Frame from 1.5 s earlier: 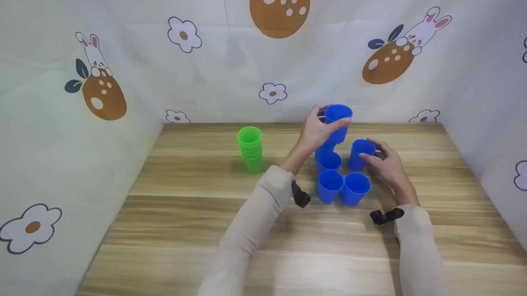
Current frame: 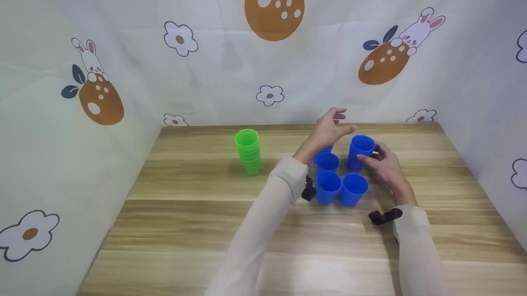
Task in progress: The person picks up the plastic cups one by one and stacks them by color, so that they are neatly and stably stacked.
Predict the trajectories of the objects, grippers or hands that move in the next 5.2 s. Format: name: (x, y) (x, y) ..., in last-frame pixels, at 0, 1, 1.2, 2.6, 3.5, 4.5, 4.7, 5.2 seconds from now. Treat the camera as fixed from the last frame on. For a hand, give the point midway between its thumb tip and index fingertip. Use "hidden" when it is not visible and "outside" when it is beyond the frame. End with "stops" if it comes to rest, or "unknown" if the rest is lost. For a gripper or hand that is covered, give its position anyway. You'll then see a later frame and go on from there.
blue plastic cup: (324, 150) (324, 150) (324, 150) (327, 127) (355, 123) (361, 147) stops
left hand: (348, 121) (311, 142) (313, 144) (324, 119) (353, 116) (356, 124) (352, 125) (338, 139)

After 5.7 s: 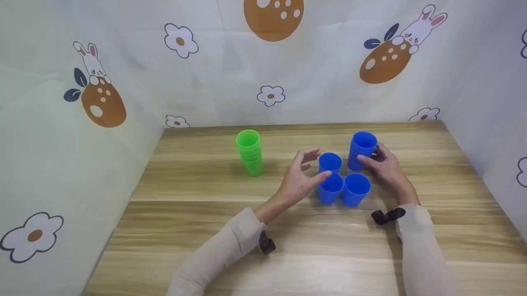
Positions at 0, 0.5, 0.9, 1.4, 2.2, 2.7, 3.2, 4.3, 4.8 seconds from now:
blue plastic cup: (330, 189) (330, 189) (329, 188) (329, 188) (331, 176) (346, 148) (361, 125) (364, 143) (364, 143)
left hand: (321, 162) (319, 181) (324, 185) (328, 184) (331, 170) (345, 141) (361, 118) (357, 125) (341, 134)

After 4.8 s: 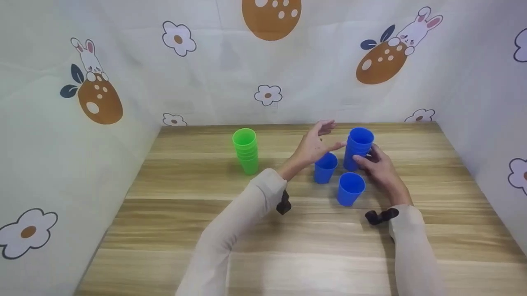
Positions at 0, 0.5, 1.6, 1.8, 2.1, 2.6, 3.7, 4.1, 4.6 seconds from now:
blue plastic cup: (324, 169) (324, 169) (325, 168) (326, 164) (329, 154) (337, 129) (364, 136) stops
left hand: (337, 134) (323, 151) (326, 164) (326, 160) (329, 149) (336, 123) (362, 121) (353, 136) (344, 160)

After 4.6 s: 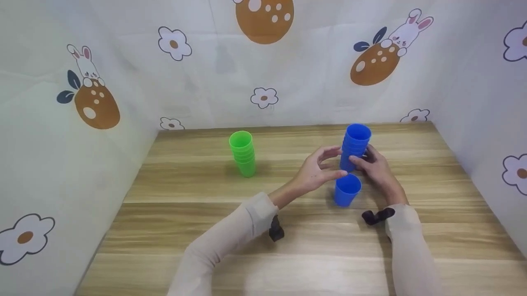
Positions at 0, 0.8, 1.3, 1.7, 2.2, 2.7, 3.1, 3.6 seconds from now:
blue plastic cup: (347, 190) (346, 189) (349, 186) (346, 169) (351, 139) (363, 122) (364, 116) (357, 126)
left hand: (340, 161) (344, 190) (348, 183) (344, 165) (347, 133) (360, 116) (361, 110) (355, 119)

